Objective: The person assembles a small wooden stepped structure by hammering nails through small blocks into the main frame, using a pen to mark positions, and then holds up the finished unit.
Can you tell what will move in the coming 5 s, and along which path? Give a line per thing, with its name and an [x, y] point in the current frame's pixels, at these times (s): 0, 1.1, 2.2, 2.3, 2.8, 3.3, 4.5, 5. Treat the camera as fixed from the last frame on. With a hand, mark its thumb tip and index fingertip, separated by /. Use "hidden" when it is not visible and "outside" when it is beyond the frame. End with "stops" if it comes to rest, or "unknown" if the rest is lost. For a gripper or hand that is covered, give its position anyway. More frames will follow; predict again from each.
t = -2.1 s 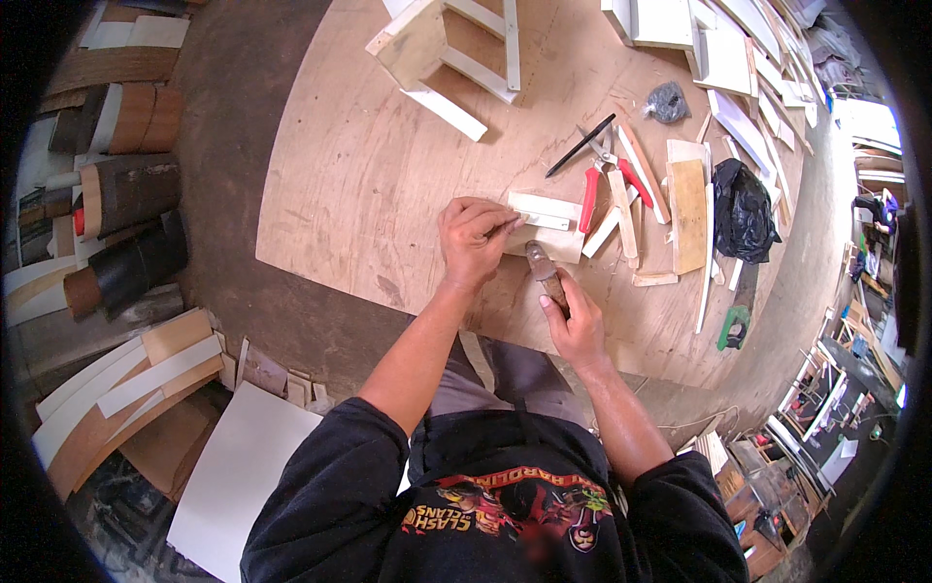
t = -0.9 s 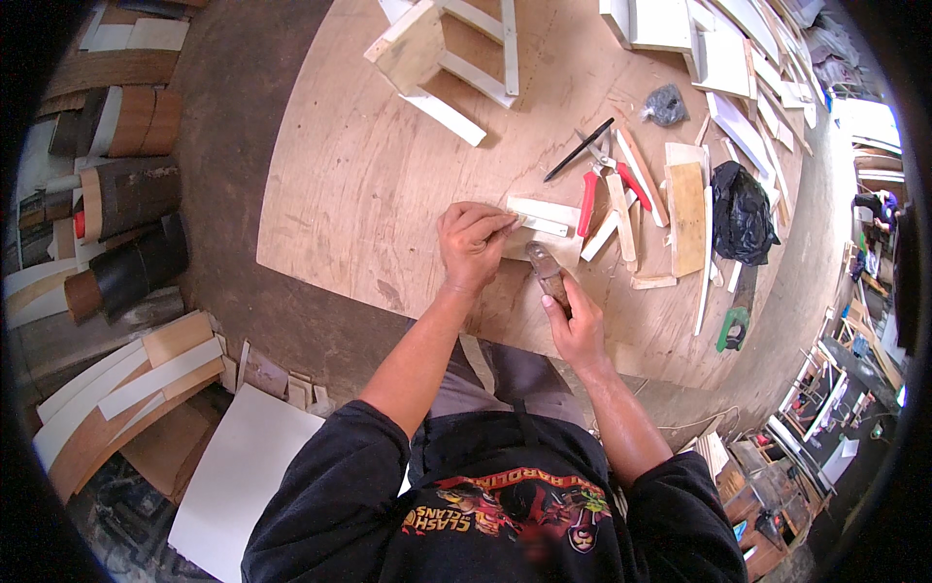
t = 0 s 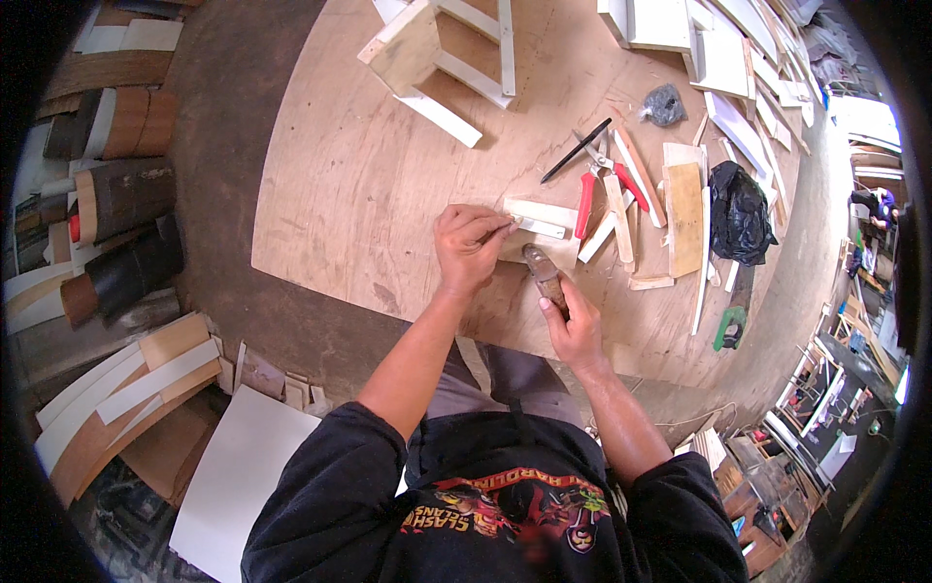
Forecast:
hammer with wooden handle: [550, 287] [554, 275] [545, 271] [546, 271] [545, 269] [546, 269] [555, 268] [543, 262]
short white wooden strip: [540, 227] [552, 229] [553, 231] [554, 231] [557, 232] [557, 232] [517, 224] [554, 221]
right hand: [544, 301]/[556, 271] [542, 286]/[557, 251] [535, 279]/[552, 244] [535, 279]/[553, 244] [535, 277]/[554, 242] [535, 277]/[553, 243] [541, 274]/[556, 245] [533, 270]/[548, 240]

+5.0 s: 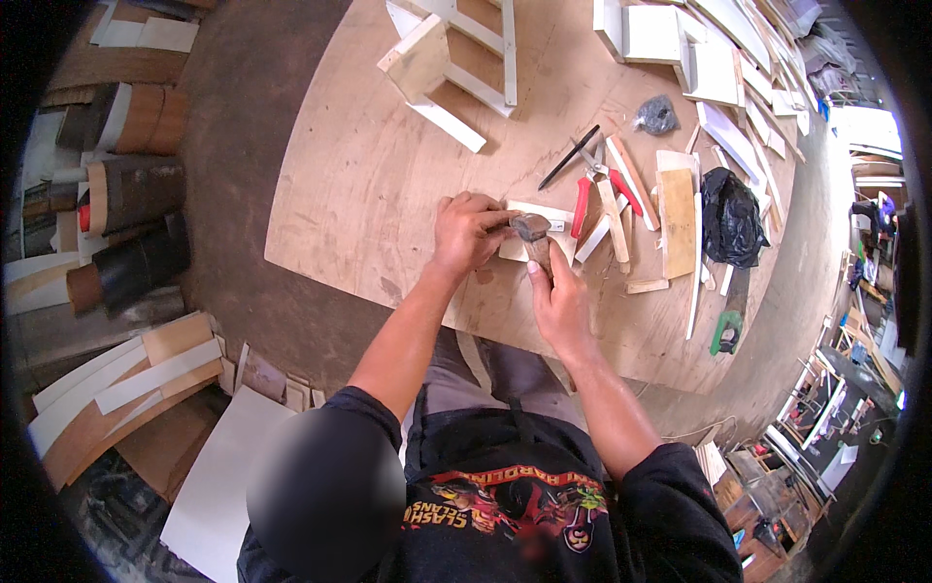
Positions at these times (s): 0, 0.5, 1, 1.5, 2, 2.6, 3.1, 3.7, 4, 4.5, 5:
hammer with wooden handle: [542, 259] [550, 279] [522, 309] stops
short white wooden strip: [553, 224] [541, 223] [473, 209] [451, 196] [491, 138] [487, 141] [488, 140] [486, 137] [487, 139] [486, 136] [479, 135]
left hand: [512, 235]/[514, 215] [513, 233]/[517, 212] [450, 217]/[451, 198] [426, 187]/[445, 174] [478, 132]/[480, 116] [496, 125]/[484, 128] [497, 125]/[483, 130] [497, 125]/[481, 129] [498, 125]/[483, 128] [497, 124]/[483, 125] [490, 119]/[476, 121]
right hand: [532, 268]/[547, 241] [540, 287]/[560, 255] [482, 298]/[488, 273] [442, 221]/[466, 203] [469, 148]/[494, 153] [471, 148]/[494, 149] [471, 143]/[490, 150] [470, 143]/[486, 147] [472, 143]/[487, 148] [472, 140]/[489, 146] [461, 144]/[474, 151]

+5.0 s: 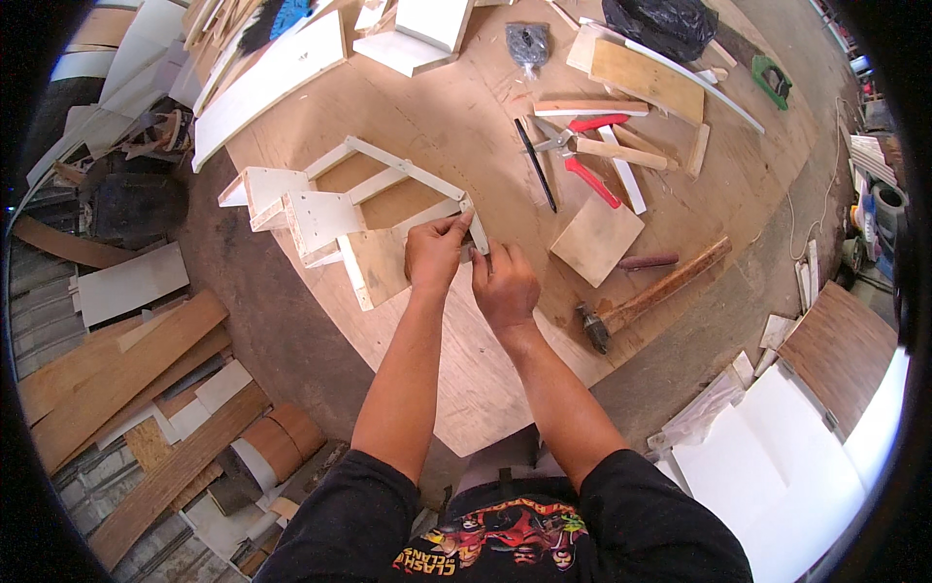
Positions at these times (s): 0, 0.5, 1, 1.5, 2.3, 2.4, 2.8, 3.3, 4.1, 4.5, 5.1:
hammer with wooden handle: [647, 296] [647, 296] [647, 296] [647, 296] [647, 296] [647, 296] [651, 296] [593, 289] [543, 280] [533, 282] [532, 283]
short white wooden strip: [476, 230] [477, 229] [473, 237] [477, 236] [482, 220] [482, 220] [486, 218] [489, 216] stops
left hand: [466, 213]/[461, 222] [469, 215]/[467, 225] [468, 223]/[463, 235] [470, 218]/[464, 231] [479, 203]/[472, 221] [476, 204]/[469, 221] [482, 205]/[472, 221] stops
right hand: [475, 254]/[488, 244] [473, 253]/[489, 251] [471, 259]/[487, 260] [473, 261]/[490, 250] [480, 253]/[495, 235] [490, 268]/[507, 249] [639, 324]/[630, 298] [585, 311]/[591, 285] [543, 297]/[550, 250] [534, 296]/[542, 248] [531, 297]/[535, 251]

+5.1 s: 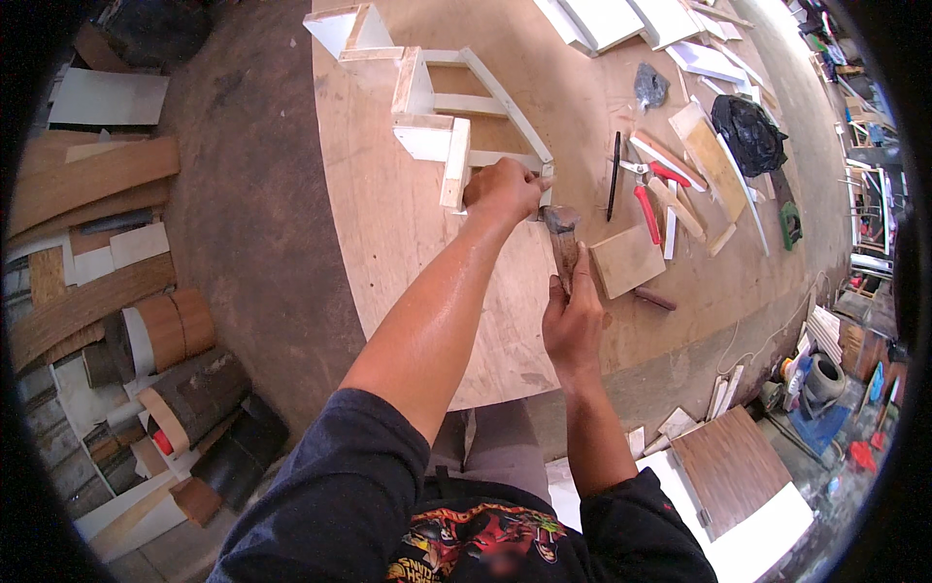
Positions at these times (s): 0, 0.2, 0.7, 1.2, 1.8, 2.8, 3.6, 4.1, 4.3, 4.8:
hammer with wooden handle: [568, 268] [588, 262] [574, 264] [583, 266] [590, 265] [577, 265] [646, 247] stops
short white wooden strip: [546, 194] [546, 196] [546, 194] [546, 196] [547, 197] [547, 194] [527, 201] [512, 205] [517, 206] [528, 201]
black pen: [613, 176] [613, 176] [613, 176] [613, 176] [613, 176] [613, 176] [544, 168] [602, 128] stops
left hand: [550, 184]/[527, 190] [553, 181]/[531, 191] [554, 180]/[531, 192] [556, 183]/[532, 193] [553, 183]/[530, 190] [555, 181]/[533, 189] [535, 188]/[509, 199] [515, 194]/[499, 195] [520, 194]/[499, 178] [519, 196]/[500, 165]
right hand: [560, 280]/[587, 242] [573, 279]/[608, 243] [564, 279]/[587, 243] [568, 281]/[597, 241] [572, 277]/[603, 239] [572, 274]/[598, 237] [557, 211]/[563, 211] [605, 158]/[612, 161] [554, 183]/[560, 167] [534, 193]/[542, 174]

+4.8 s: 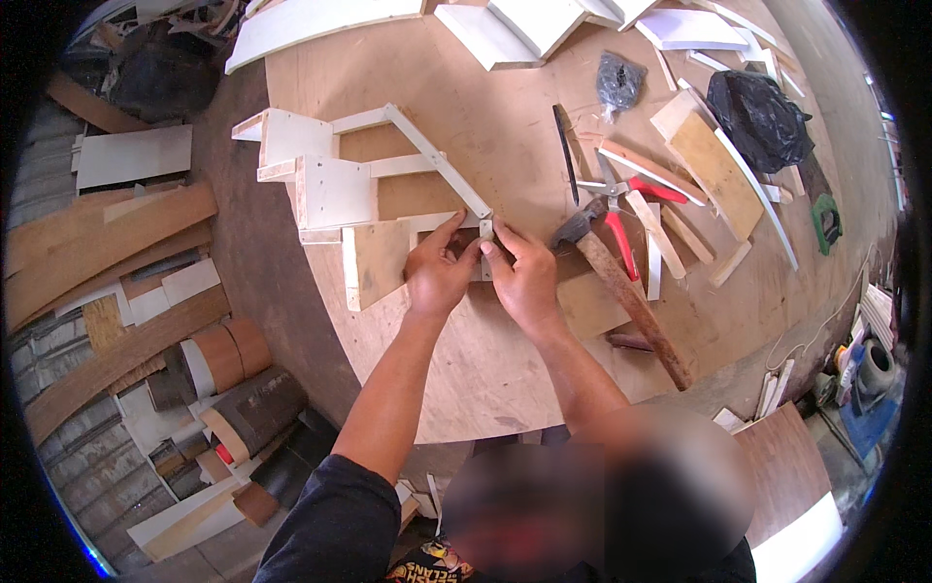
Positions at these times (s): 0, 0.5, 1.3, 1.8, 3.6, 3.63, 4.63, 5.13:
hammer with wooden handle: [617, 283] [617, 283] [617, 283] [617, 283] [595, 257] [598, 257] [608, 275] [608, 275]
short white wooden strip: [486, 249] [489, 251] [487, 252] [484, 251] [507, 244] stops
left hand: [480, 244]/[458, 212] [484, 241]/[462, 212] [486, 242]/[463, 212] [484, 241]/[464, 209] [504, 234]/[479, 199] [504, 235]/[479, 199] [505, 237]/[482, 206] [503, 235]/[481, 209]
right hand: [486, 244]/[497, 219] [489, 242]/[499, 218] [495, 242]/[496, 219] [490, 246]/[495, 217] [587, 262]/[591, 220] [590, 261]/[593, 220] [518, 207]/[499, 210] [518, 208]/[501, 209]

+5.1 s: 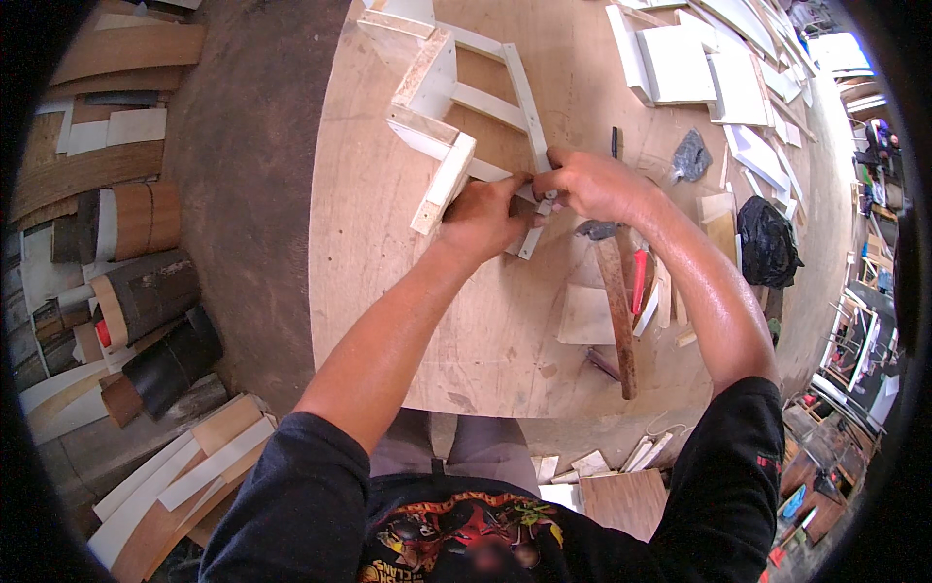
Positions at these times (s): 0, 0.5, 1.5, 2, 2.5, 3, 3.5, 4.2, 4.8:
hammer with wooden handle: [616, 299] [616, 299] [610, 290] [592, 276] [578, 268] [566, 263] [583, 271] [580, 269] [581, 254]
short white wooden strip: [534, 232] [536, 229] [515, 226] [531, 229] stops
left hand: [537, 220]/[526, 185] [537, 219]/[527, 185] [509, 215]/[499, 171] [538, 219]/[525, 176] stops
right hand: [563, 203]/[545, 196] [562, 204]/[542, 197] [591, 286]/[613, 270] [586, 287]/[613, 249] [568, 279]/[598, 242] [560, 275]/[591, 239] [569, 278]/[597, 240] [569, 277]/[595, 237] [571, 268]/[597, 226]

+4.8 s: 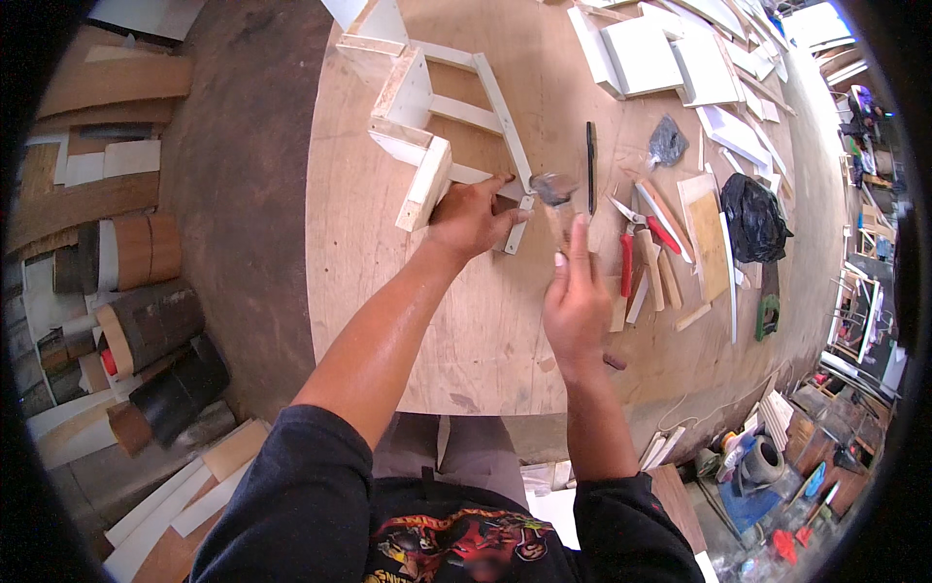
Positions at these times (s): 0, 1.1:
hammer with wooden handle: [564, 243] [609, 281]
left hand: [523, 216]/[512, 178] [479, 256]/[471, 226]
right hand: [557, 259]/[577, 215] [545, 257]/[557, 232]

